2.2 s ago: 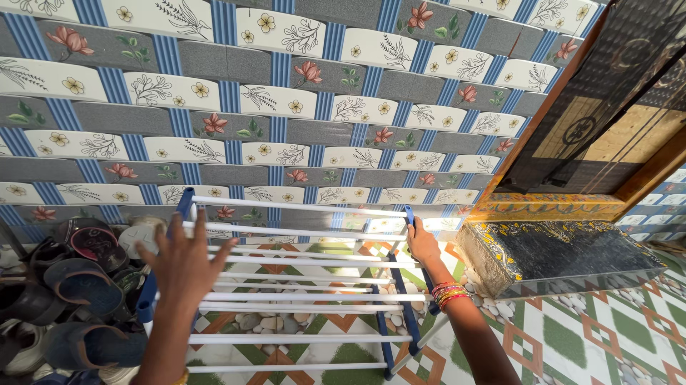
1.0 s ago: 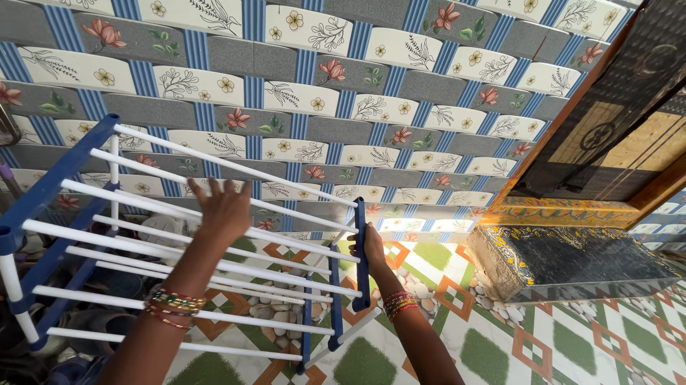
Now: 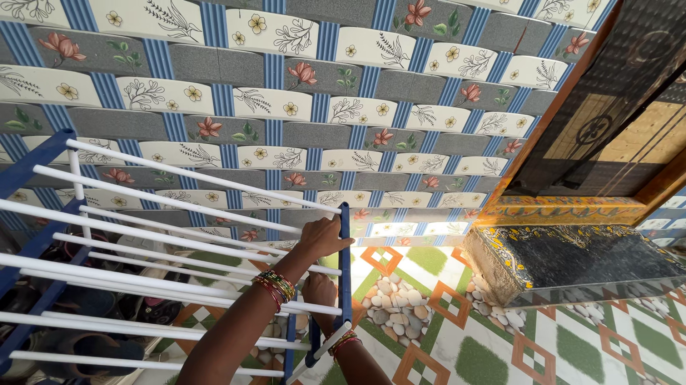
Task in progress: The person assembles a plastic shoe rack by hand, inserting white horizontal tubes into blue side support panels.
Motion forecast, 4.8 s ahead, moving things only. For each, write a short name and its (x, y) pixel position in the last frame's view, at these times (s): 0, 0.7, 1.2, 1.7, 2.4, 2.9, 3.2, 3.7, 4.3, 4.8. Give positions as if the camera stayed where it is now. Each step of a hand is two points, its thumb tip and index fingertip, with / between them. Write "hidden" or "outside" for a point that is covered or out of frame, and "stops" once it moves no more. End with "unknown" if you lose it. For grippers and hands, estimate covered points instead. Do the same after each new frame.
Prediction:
left hand: (351, 243)/(334, 230) (354, 247)/(339, 205) (354, 246)/(339, 210) (352, 248)/(336, 216) (354, 253)/(342, 228) (359, 252)/(344, 221) (358, 251)/(346, 225) (359, 255)/(346, 227) (358, 256)/(343, 231) (343, 248)/(334, 220)
right hand: (311, 278)/(311, 268) (310, 279)/(308, 271) (309, 276)/(307, 270) (315, 274)/(319, 267) (339, 230)/(337, 229) (342, 231)/(337, 227) (340, 230)/(338, 227) (342, 229)/(340, 225) (342, 230)/(339, 230) (349, 215)/(345, 213)

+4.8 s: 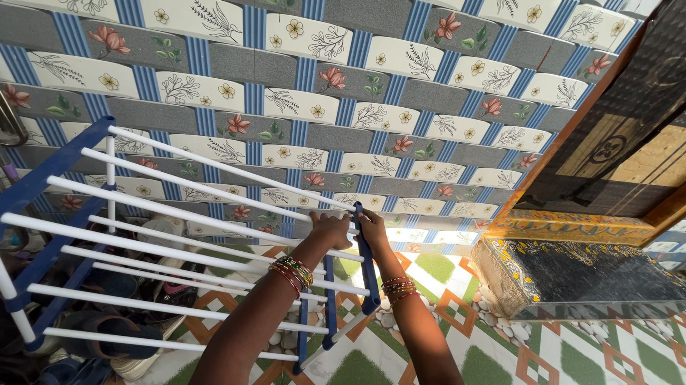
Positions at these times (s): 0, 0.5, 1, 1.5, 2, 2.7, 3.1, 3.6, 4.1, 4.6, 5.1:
left hand: (354, 245)/(346, 218) (344, 235)/(335, 213) (286, 318)/(292, 269) (292, 307)/(294, 263) (293, 313)/(295, 264) (293, 312)/(293, 265) (292, 311)/(293, 264) (293, 312)/(293, 264) (296, 315)/(297, 269) (294, 313)/(296, 267) (296, 310)/(299, 264)
right hand: (360, 214)/(356, 212) (348, 195)/(352, 200) (351, 197)/(350, 199) (347, 194)/(346, 184) (346, 195)/(344, 186) (340, 196)/(341, 192) (343, 190)/(343, 186) (343, 200)/(344, 191) (415, 117)/(403, 141) (364, 160)/(361, 178) (366, 223)/(364, 223)

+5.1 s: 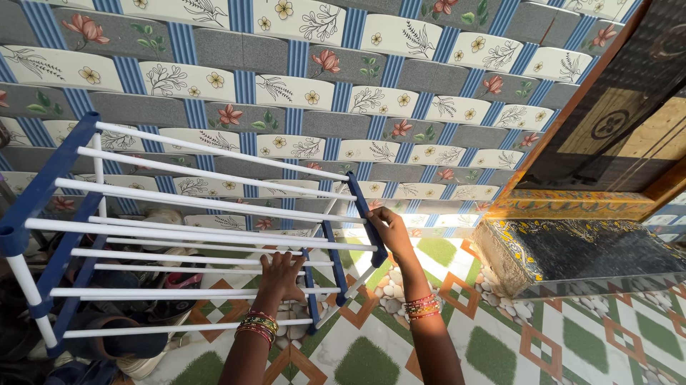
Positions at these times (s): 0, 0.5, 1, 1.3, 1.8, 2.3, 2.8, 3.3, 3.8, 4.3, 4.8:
left hand: (301, 306)/(302, 258) (297, 298)/(302, 254) (298, 286)/(305, 248) (298, 284)/(305, 247) (298, 285)/(305, 246) (299, 285)/(305, 245) (301, 286)/(305, 246) (376, 263)/(366, 243) (379, 248)/(375, 249) (378, 244)/(369, 247) (378, 250)/(372, 247)
right hand: (370, 216)/(368, 216) (367, 231)/(366, 216) (369, 242)/(375, 213) (367, 244)/(367, 215) (364, 256)/(365, 224) (365, 252)/(367, 224) (368, 251)/(368, 222) (359, 239)/(366, 230) (369, 234)/(363, 227) (366, 236)/(373, 219) (379, 233)/(372, 222)

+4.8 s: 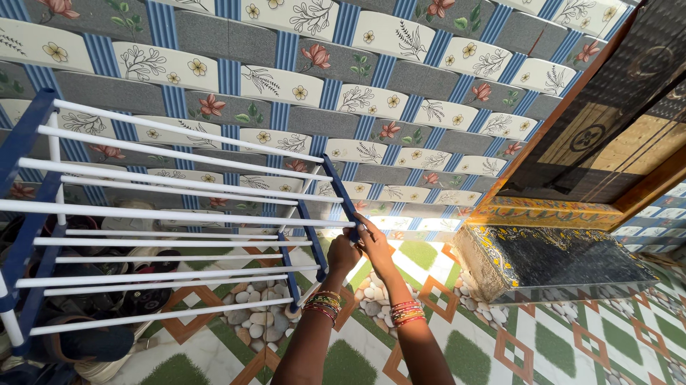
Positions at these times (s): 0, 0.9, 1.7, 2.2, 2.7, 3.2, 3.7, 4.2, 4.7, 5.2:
blue and white plastic shoe rack: (175, 214) (173, 214) (172, 213) (174, 216) (182, 213) (184, 212) (184, 211) (188, 218) (200, 215) (283, 224)
left hand: (358, 244)/(352, 241) (355, 248)/(350, 247) (356, 247)/(350, 247) (355, 247)/(349, 248) (311, 266)/(302, 238) (261, 257)/(246, 231) (259, 258)/(244, 231) (255, 248)/(241, 216) (64, 163)/(7, 127) (166, 186)/(147, 165)
right hand: (361, 227)/(353, 216) (401, 170)/(395, 195) (364, 186)/(366, 207) (364, 185)/(367, 206) (366, 184)/(368, 202) (412, 166)/(411, 190) (391, 172)/(389, 196) (345, 196)/(355, 184) (351, 195)/(351, 191) (409, 207)/(410, 203)

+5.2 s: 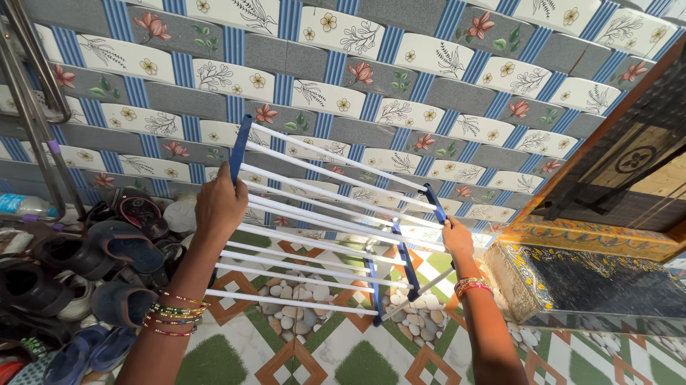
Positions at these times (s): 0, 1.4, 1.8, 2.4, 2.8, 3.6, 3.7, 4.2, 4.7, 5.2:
left hand: (237, 181)/(222, 163) (244, 197)/(236, 172) (245, 197)/(238, 175) (250, 183)/(237, 164) (244, 181)/(235, 166) (219, 190)/(228, 189) (216, 189)/(220, 183) (228, 203)/(225, 211) (223, 209)/(230, 215) (224, 210)/(230, 215)
right hand: (447, 220)/(448, 215) (438, 217)/(446, 212) (339, 203)/(341, 200) (340, 208)/(342, 203) (339, 208)/(342, 203) (339, 205)/(340, 202) (339, 205)/(340, 202) (340, 204)/(342, 201) (336, 204)/(339, 202) (240, 215)/(250, 214)

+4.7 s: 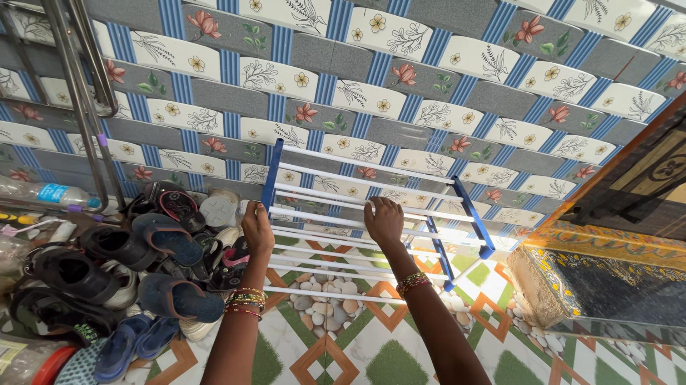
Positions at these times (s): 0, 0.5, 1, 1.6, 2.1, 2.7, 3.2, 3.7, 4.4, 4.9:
blue and white plastic shoe rack: (362, 225) (362, 224) (361, 225) (364, 224) (362, 224) (362, 226) (354, 226) (349, 223) stops
left hand: (259, 205)/(265, 211) (260, 206)/(265, 211) (261, 207)/(266, 212) (260, 207)/(264, 214) (259, 206)/(264, 214) (259, 207)/(265, 214) (337, 219)/(331, 197) (456, 245)/(465, 237) (453, 240)/(453, 239) (464, 229)/(459, 214)
right hand: (368, 203)/(370, 200) (277, 212)/(286, 211) (276, 209)/(286, 214) (277, 211)/(287, 218) (296, 219)/(306, 215) (342, 220)/(347, 210) (485, 218)/(473, 222) (481, 223)/(464, 229) (477, 223)/(461, 231) (477, 222)/(463, 234)

